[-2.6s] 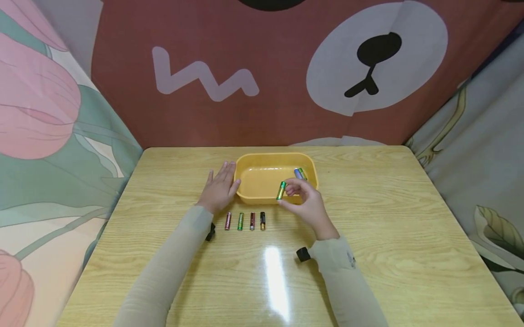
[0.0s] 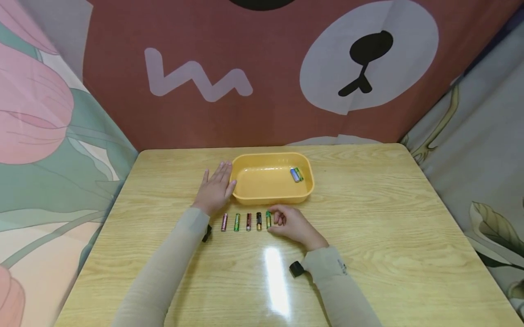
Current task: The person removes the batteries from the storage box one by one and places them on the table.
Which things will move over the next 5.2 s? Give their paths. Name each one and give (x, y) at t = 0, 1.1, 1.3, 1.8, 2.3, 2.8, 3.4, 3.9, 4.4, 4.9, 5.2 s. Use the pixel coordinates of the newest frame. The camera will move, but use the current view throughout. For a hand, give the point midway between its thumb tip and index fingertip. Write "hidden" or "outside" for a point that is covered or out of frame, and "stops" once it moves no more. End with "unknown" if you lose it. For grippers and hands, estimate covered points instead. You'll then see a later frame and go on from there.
right hand: (270, 222) (269, 222) (271, 221) (276, 217) (288, 195) (296, 170) (292, 168) (293, 174) (299, 175) (293, 177) (289, 177)

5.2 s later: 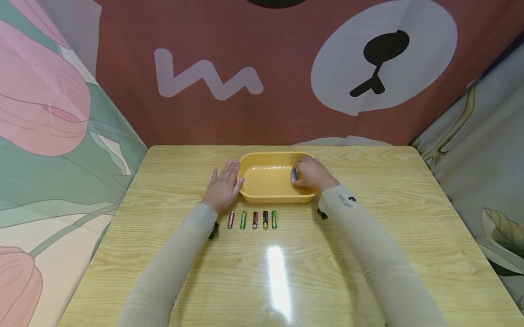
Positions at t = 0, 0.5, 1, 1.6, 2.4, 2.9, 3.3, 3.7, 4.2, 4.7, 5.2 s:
blue battery: (294, 175) (291, 173) (292, 172) (292, 172) (297, 179) (295, 195) (291, 206) (288, 214) (288, 217) stops
right hand: (296, 177) (293, 173) (293, 172) (293, 172) (299, 180) (297, 196) (293, 208) (291, 217) (291, 220) (289, 221) (287, 222)

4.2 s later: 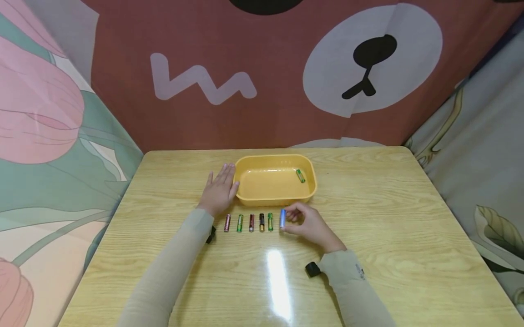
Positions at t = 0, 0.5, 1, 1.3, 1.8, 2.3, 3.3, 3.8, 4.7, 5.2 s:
right hand: (286, 222) (284, 222) (283, 224) (282, 223) (282, 222) (288, 215) (298, 177) (297, 172) (304, 175) (302, 179)

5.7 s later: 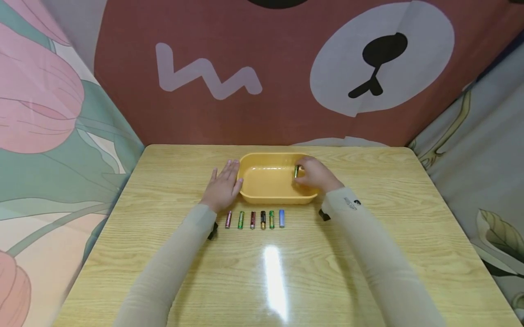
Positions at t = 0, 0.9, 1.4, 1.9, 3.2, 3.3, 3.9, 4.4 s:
green and gold battery: (296, 172) (296, 169) (297, 170) (298, 174) (298, 205) (298, 207) (297, 213) (297, 216)
right hand: (297, 173) (296, 169) (298, 169) (300, 173) (301, 206) (301, 208) (300, 214) (299, 216)

